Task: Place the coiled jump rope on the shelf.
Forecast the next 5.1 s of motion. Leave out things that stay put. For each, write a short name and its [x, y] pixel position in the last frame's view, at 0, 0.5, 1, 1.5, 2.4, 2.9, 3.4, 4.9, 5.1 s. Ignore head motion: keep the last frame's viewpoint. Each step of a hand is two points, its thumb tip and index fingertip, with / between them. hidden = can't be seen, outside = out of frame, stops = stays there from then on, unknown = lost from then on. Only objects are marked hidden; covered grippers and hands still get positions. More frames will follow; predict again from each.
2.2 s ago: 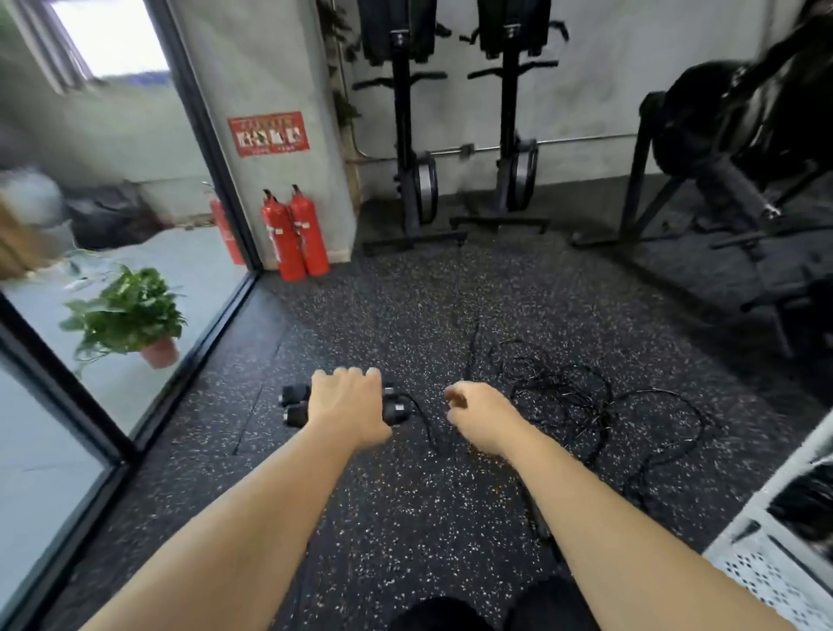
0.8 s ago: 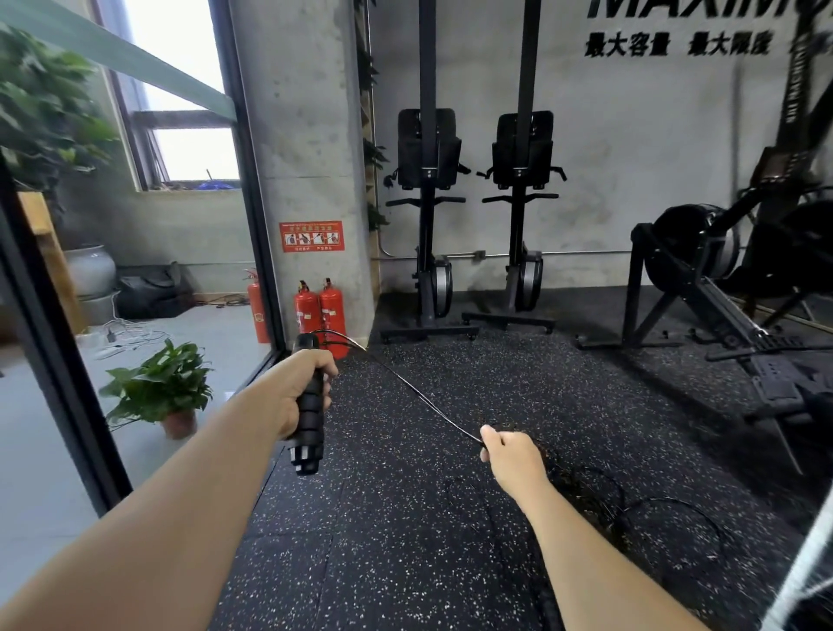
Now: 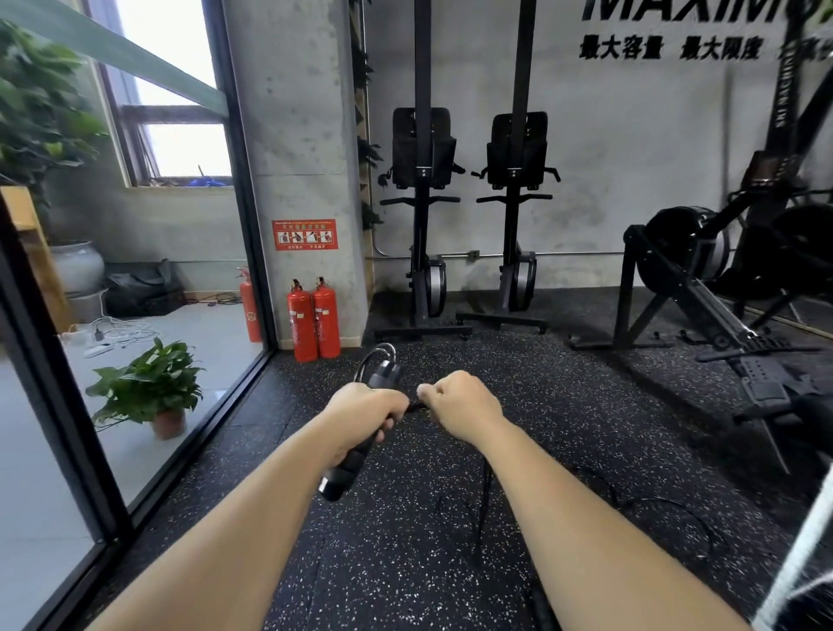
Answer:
black jump rope with foam handles: [363, 427] [278, 434] [341, 425] [289, 447] [347, 449] [364, 483] [361, 475] [358, 447] [345, 441]
left hand: [399, 415]/[400, 416] [303, 450]/[286, 457] [370, 411]/[371, 414] [326, 433]/[319, 438] [354, 470]/[336, 455] [369, 496]/[354, 474] [382, 497]/[350, 467] [389, 477]/[375, 451] [372, 464]/[359, 444]
right hand: [425, 386]/[440, 420] [459, 372]/[460, 400] [391, 379]/[406, 406] [441, 393]/[436, 402] [476, 393]/[467, 392] [374, 439]/[393, 474] [374, 407]/[403, 445] [362, 444]/[349, 440] [368, 436]/[380, 462]

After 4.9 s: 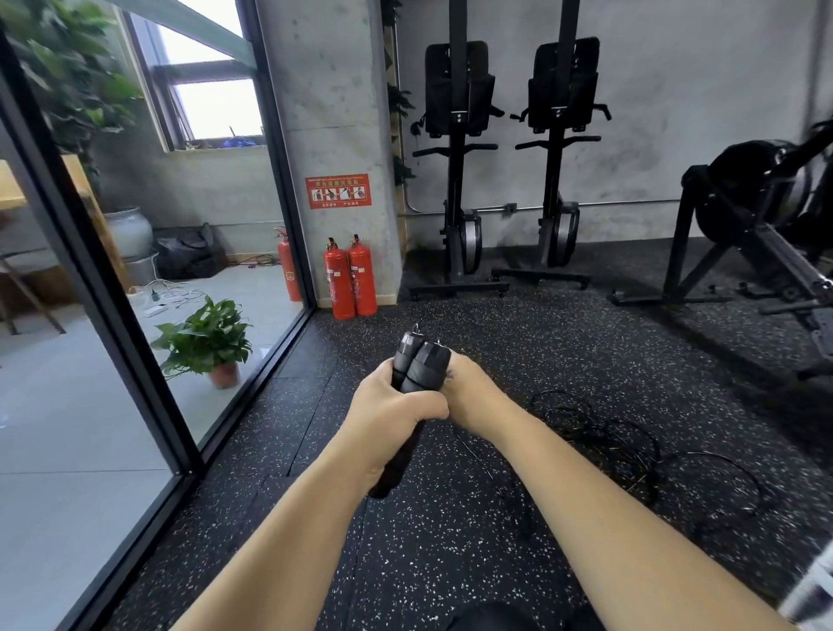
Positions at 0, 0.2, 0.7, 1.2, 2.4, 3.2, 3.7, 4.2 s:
black jump rope with foam handles: [413, 385] [400, 379] [363, 348] [423, 366] [395, 333] [373, 352] [432, 384] [438, 395]
left hand: [445, 412]/[431, 388] [428, 401]/[415, 381] [361, 367]/[342, 350] [425, 376]/[420, 347] [424, 359]/[396, 350] [410, 355]/[381, 348] [420, 401]/[417, 368] [417, 421]/[416, 384]
right hand: [415, 383]/[403, 379] [421, 376]/[434, 400] [438, 359]/[449, 365] [406, 286]/[454, 305] [407, 335]/[430, 365] [429, 348]/[454, 376] [401, 300]/[451, 327] [414, 315]/[464, 336]

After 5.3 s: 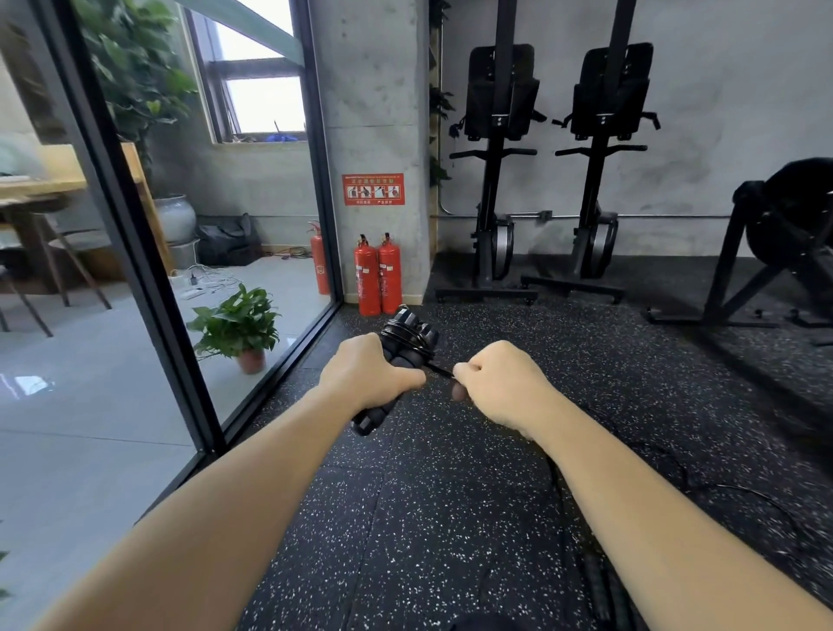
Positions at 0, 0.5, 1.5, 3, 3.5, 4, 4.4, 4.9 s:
black jump rope with foam handles: [404, 354] [464, 387] [473, 347] [453, 350] [494, 398] [517, 403] [509, 347] [462, 335]
left hand: [420, 375]/[392, 376] [451, 403]/[440, 368] [491, 386]/[463, 374] [454, 400]/[426, 380] [462, 418]/[461, 378] [482, 427]/[524, 373] [504, 407]/[486, 373] [477, 381]/[446, 360]
right hand: [462, 362]/[463, 391] [449, 312]/[478, 346] [482, 375]/[488, 389] [494, 305]/[539, 341] [462, 307]/[520, 342] [495, 350]/[524, 374] [507, 374]/[508, 386] [479, 366]/[491, 397]

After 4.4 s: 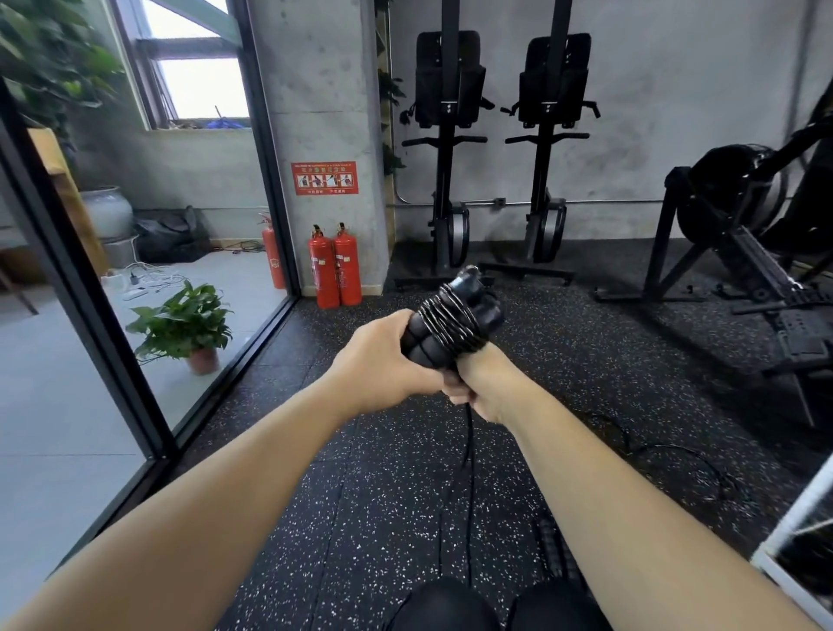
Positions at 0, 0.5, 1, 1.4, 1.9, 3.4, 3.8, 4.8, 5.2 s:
black jump rope with foam handles: [445, 325] [401, 317] [394, 334] [444, 374] [461, 386] [438, 329] [428, 319] [446, 372] [457, 386]
left hand: [439, 382]/[424, 351] [417, 360]/[389, 343] [392, 365]/[369, 363] [415, 401]/[409, 362] [434, 405]/[430, 372] [450, 389]/[420, 384] [436, 361]/[406, 353] [411, 400]/[409, 360] [409, 423]/[399, 380]
right hand: [448, 352]/[446, 362] [419, 346]/[432, 375] [418, 313]/[448, 355] [427, 301]/[475, 329] [425, 315]/[480, 337] [441, 337]/[456, 373] [445, 331]/[456, 382] [380, 302]/[449, 315] [390, 312]/[462, 322]

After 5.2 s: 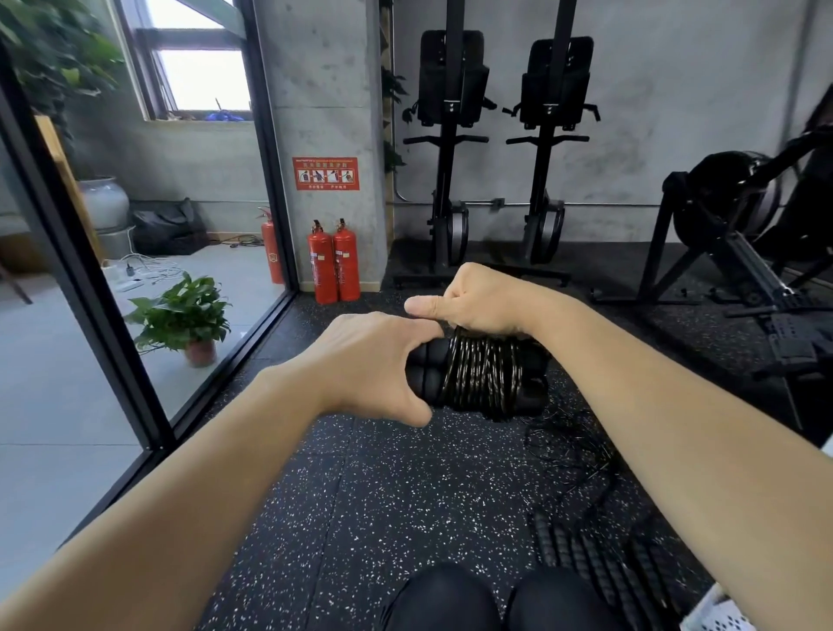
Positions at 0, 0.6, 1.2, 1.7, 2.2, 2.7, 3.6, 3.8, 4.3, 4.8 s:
black jump rope with foam handles: [469, 373] [501, 367] [442, 326] [424, 320] [458, 368] [471, 398] [499, 349] [480, 330] [442, 317] [438, 332]
left hand: [422, 408]/[413, 367] [455, 413]/[464, 381] [427, 366]/[405, 353] [415, 354]/[385, 335] [433, 381]/[421, 344] [423, 410]/[434, 379] [457, 397]/[472, 343] [464, 380]/[474, 341] [441, 342]/[468, 352] [440, 347]/[466, 359]
right hand: [403, 301]/[474, 312] [463, 373]/[480, 382] [431, 371]/[431, 401] [432, 372]/[442, 380] [437, 365]/[461, 352] [428, 368]/[471, 371] [463, 331]/[475, 378] [474, 346]/[462, 365] [472, 331]/[461, 341] [462, 358]/[459, 332]

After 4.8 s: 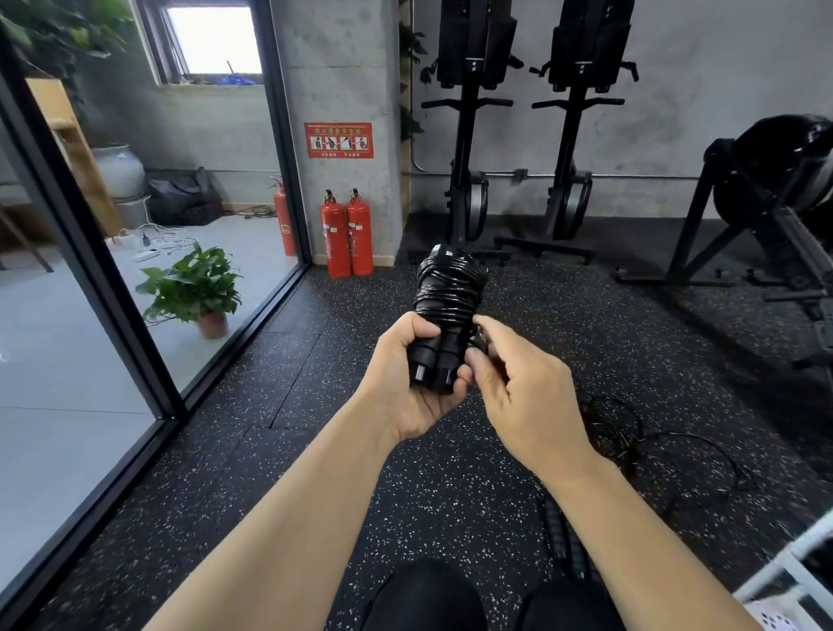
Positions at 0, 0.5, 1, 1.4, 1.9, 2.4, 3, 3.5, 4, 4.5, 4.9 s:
black jump rope with foam handles: [445, 315] [461, 350] [455, 354] [446, 351] [456, 361] [457, 361] [456, 363] [465, 364] [468, 357] [468, 364] [474, 364]
left hand: [447, 332]/[478, 346] [459, 370]/[473, 380] [455, 379]/[460, 382] [449, 373]/[454, 380] [461, 383]/[463, 387] [454, 369]/[468, 382] [453, 375]/[466, 381] [468, 366]/[480, 382] [472, 359]/[481, 372] [465, 373]/[475, 390] [469, 377]/[478, 391]
right hand: [472, 346]/[470, 316] [473, 380]/[491, 391] [457, 382]/[468, 378] [451, 380]/[455, 356] [458, 390]/[463, 374] [462, 389]/[463, 378] [459, 388]/[450, 370] [462, 381]/[472, 379] [474, 366]/[485, 370] [476, 366]/[481, 375] [478, 367]/[485, 384]

